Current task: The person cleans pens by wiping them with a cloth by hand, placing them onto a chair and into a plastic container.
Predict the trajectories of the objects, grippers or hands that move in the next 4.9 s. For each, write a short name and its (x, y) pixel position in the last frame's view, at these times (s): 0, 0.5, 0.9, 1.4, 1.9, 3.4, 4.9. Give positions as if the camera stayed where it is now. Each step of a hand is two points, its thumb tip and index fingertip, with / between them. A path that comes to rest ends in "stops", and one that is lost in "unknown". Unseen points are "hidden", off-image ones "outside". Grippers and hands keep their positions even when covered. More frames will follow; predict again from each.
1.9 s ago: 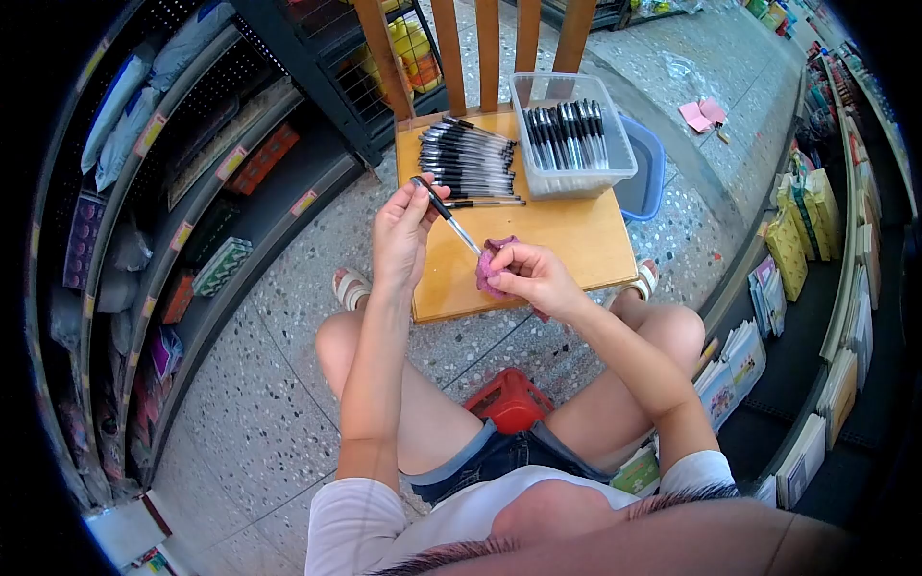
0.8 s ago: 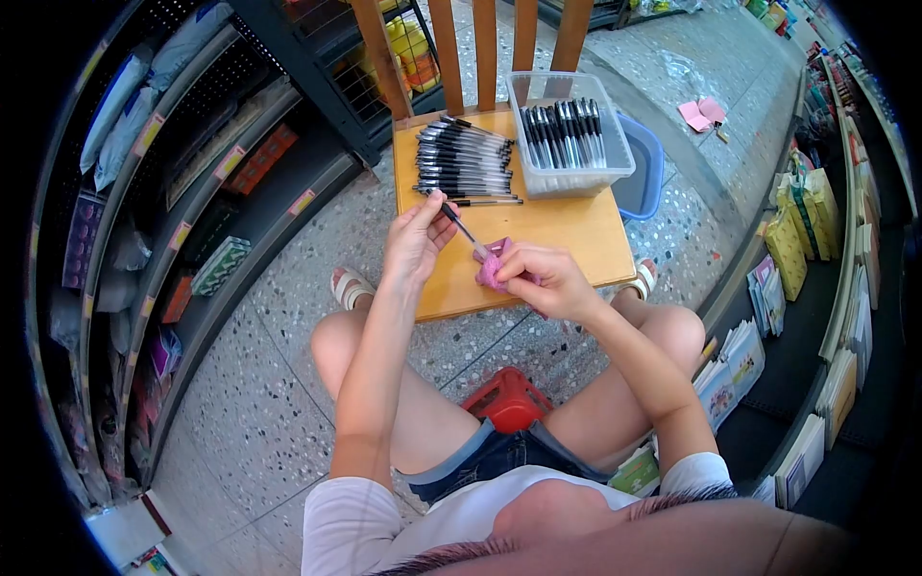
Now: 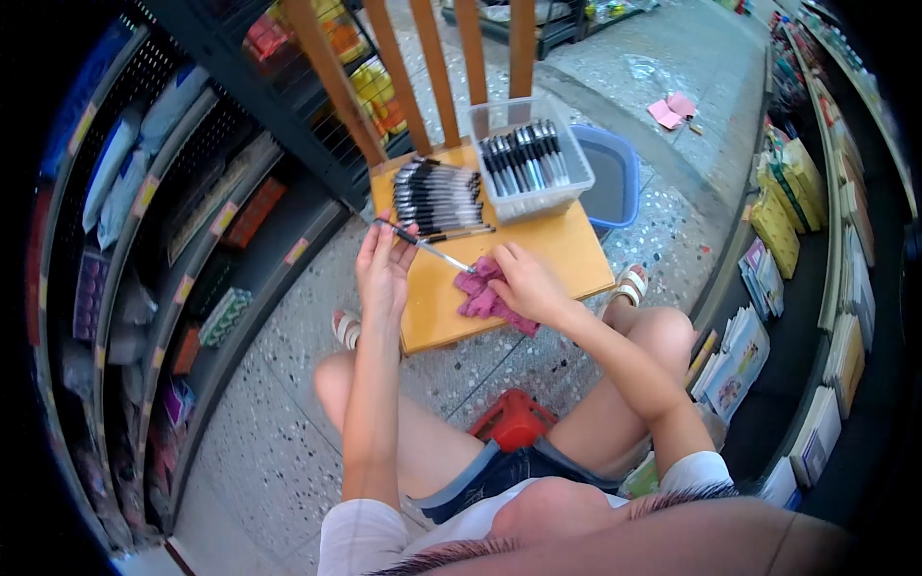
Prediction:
pink cloth: (488, 297) (498, 298) (498, 298) (498, 298) (498, 298) (498, 298) (470, 250)
clear pen with black cap: (425, 246) (458, 216) (499, 138) (501, 171) hidden hidden hidden
clear pen with black cap: (455, 235) hidden hidden hidden hidden (435, 246) (477, 303)
left hand: (386, 229)/(388, 214) (417, 189)/(408, 177) (476, 99)/(469, 91) (511, 122)/(503, 121) (508, 124)/(507, 134) (398, 255)/(403, 248) (484, 286)/(491, 279)
right hand: (495, 284)/(493, 265) (503, 259)/(509, 241) (539, 193)/(549, 177) (541, 194)/(550, 185) (545, 198)/(553, 187) (476, 237)/(476, 233) (479, 273)/(469, 262)

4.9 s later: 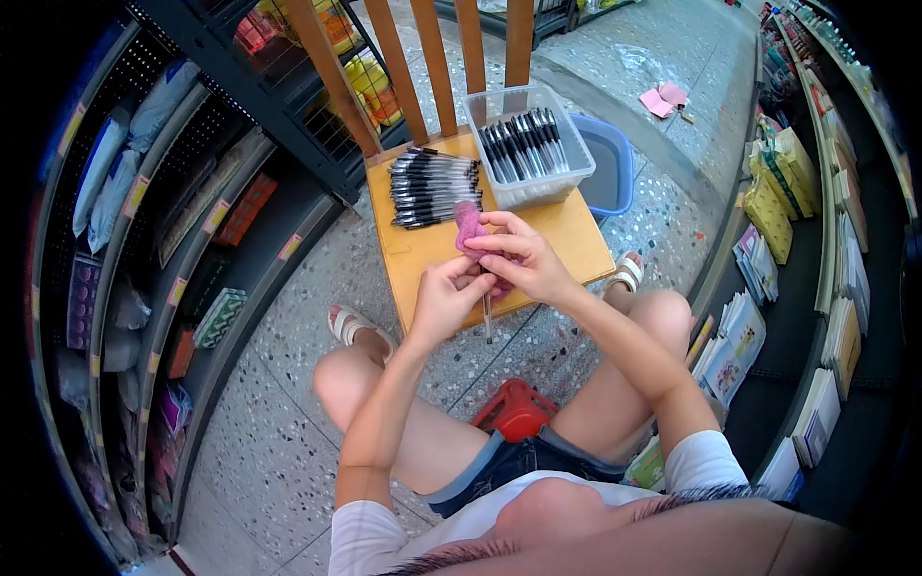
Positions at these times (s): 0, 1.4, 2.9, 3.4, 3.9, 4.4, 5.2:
pink cloth: (474, 238) (495, 251) (480, 249) (478, 238) (467, 273) stops
clear pen with black cap: (484, 291) (478, 275) (479, 274) (487, 253) (475, 261) (464, 262) (465, 275)
left hand: (490, 274)/(496, 267) (482, 270)/(483, 256) (479, 263)/(478, 254) (490, 271)/(490, 263) (437, 230)/(445, 229) (429, 230)/(440, 227) (439, 239)/(444, 241)
right hand: (486, 261)/(476, 249) (502, 215)/(495, 214) (480, 241)/(479, 239) (485, 222)/(483, 221) (472, 253)/(470, 250) (466, 260)/(462, 259) (460, 258)/(454, 259)

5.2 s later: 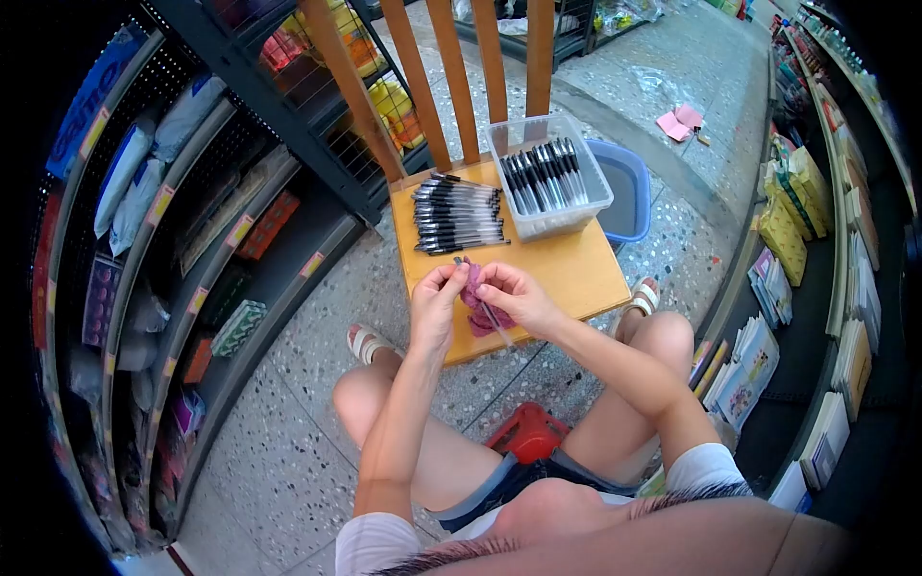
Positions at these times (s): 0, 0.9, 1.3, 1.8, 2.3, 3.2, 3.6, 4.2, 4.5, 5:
pink cloth: (483, 305) (492, 310) (486, 312) (483, 309) (485, 313) (479, 318) (480, 318) (486, 320) (496, 315) (508, 310)
clear pen with black cap: (486, 304) (499, 309) (495, 308) (489, 294) (484, 294) (447, 284) (443, 282) (445, 275) (460, 275) (452, 275)
left hand: (462, 268)/(467, 270) (478, 272)/(481, 273) (467, 269)/(473, 271) (464, 262)/(474, 260) (463, 266)/(473, 262) (426, 257)/(432, 259) (420, 254)/(426, 256) (414, 253)/(424, 242) (434, 260)/(438, 251) (427, 252)/(429, 255)
right hand: (481, 287)/(475, 288) (498, 287)/(492, 286) (489, 297)/(485, 296) (494, 299)/(490, 296) (494, 299)/(489, 298) (482, 325)/(480, 323) (482, 328)/(478, 327) (496, 320)/(491, 317) (511, 311)/(506, 308) (525, 291)/(522, 287)

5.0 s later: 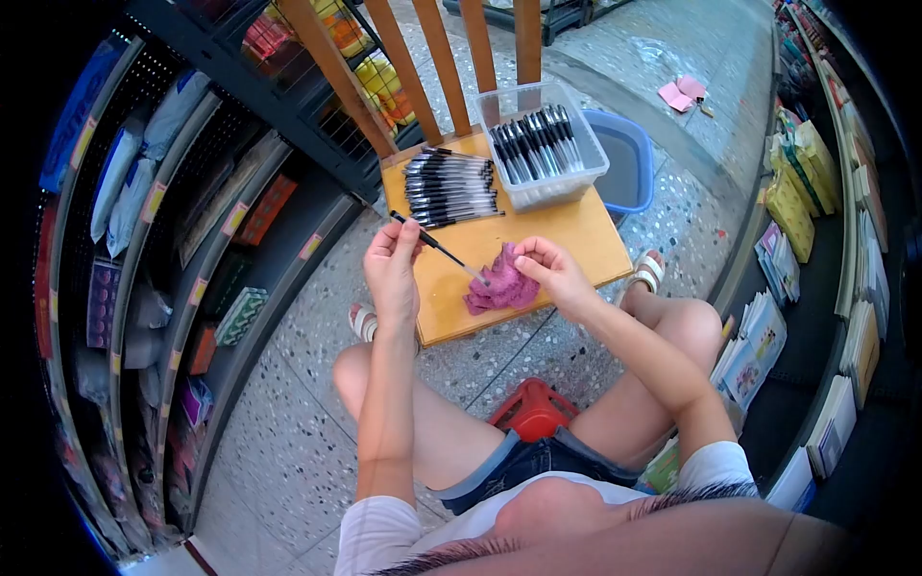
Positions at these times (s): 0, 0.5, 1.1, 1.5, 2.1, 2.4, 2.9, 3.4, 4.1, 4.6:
clear pen with black cap: (439, 249) (483, 267) (449, 249) (449, 234) (553, 118) (584, 116) (568, 136) hidden hidden hidden
left hand: (412, 226)/(415, 229) (464, 232)/(463, 237) (418, 220)/(421, 225) (410, 212)/(416, 207) (522, 76)/(508, 70) (564, 88)/(552, 84) (568, 105)/(553, 96) (569, 131)/(554, 100) (535, 155)/(536, 107) (552, 156)/(558, 110)
right hand: (517, 263)/(513, 259) (492, 276)/(488, 274) (498, 290)/(495, 289) (516, 274)/(515, 259) (596, 168)/(593, 159) (624, 159)/(621, 145) (619, 165)/(617, 151) stops

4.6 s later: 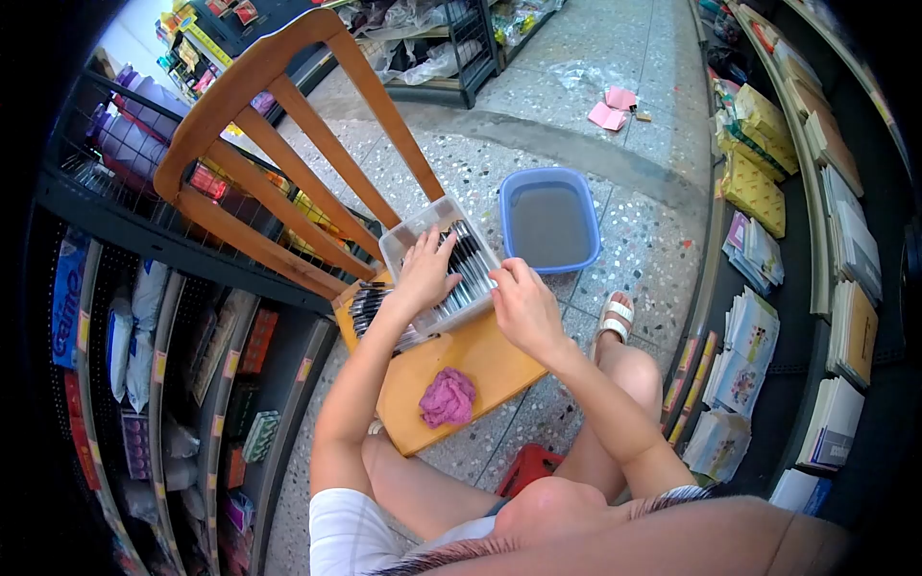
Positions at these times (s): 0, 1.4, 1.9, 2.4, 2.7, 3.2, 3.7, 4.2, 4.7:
pink cloth: (448, 397) (432, 413) (442, 396) (445, 392) (465, 371) (450, 392) (449, 389) (449, 396) (442, 394)
clear pen with black cap: hidden (400, 347) (400, 347) (400, 347) (398, 350) (370, 393) (412, 398) stops
left hand: (458, 279)/(452, 231) (376, 370)/(368, 358) (368, 372)/(358, 359) (367, 369)/(359, 365) (369, 371)/(361, 366) (330, 386)/(330, 372) (402, 397)/(398, 375) (412, 402)/(401, 382) (412, 401)/(412, 392)
right hand: (499, 291)/(499, 278) (436, 421)/(427, 410) (434, 387)/(435, 382) (439, 397)/(430, 385) (436, 396)/(426, 391) (429, 399)/(424, 385) (421, 375)/(427, 379) (414, 396)/(403, 382) (414, 395)/(408, 389)

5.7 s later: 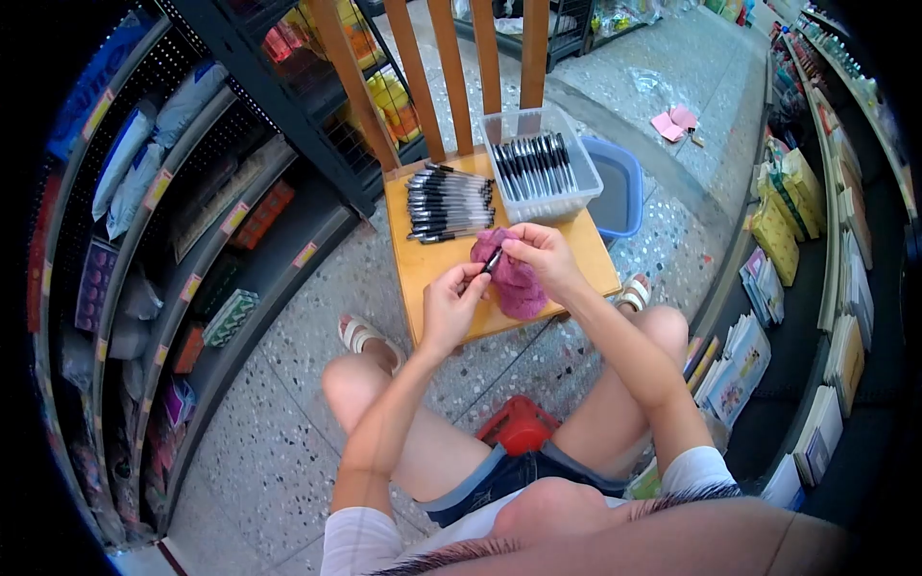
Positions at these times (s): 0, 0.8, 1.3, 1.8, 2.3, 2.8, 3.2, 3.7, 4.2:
pink cloth: (511, 274) (509, 276) (500, 294) (493, 293) (491, 291) (488, 284) (491, 291) (491, 288) (498, 290)
clear pen with black cap: (478, 278) (487, 277) (483, 288) (475, 291) (481, 296) (454, 278) (475, 283) (448, 271) (476, 288)
left hand: (485, 275)/(487, 269) (493, 283)/(493, 276) (470, 268)/(473, 261) (450, 251)/(459, 248) (464, 256)/(465, 261) (426, 238)/(428, 240) (444, 244)/(456, 238) (412, 239)/(424, 232) (456, 242)/(460, 250)
right hand: (509, 244)/(499, 242) (503, 242)/(497, 234) (483, 271)/(476, 269) (479, 287)/(470, 285) (481, 274)/(473, 273) (468, 292)/(463, 292) (484, 275)/(476, 275) (480, 297)/(472, 293) (488, 291)/(480, 288)

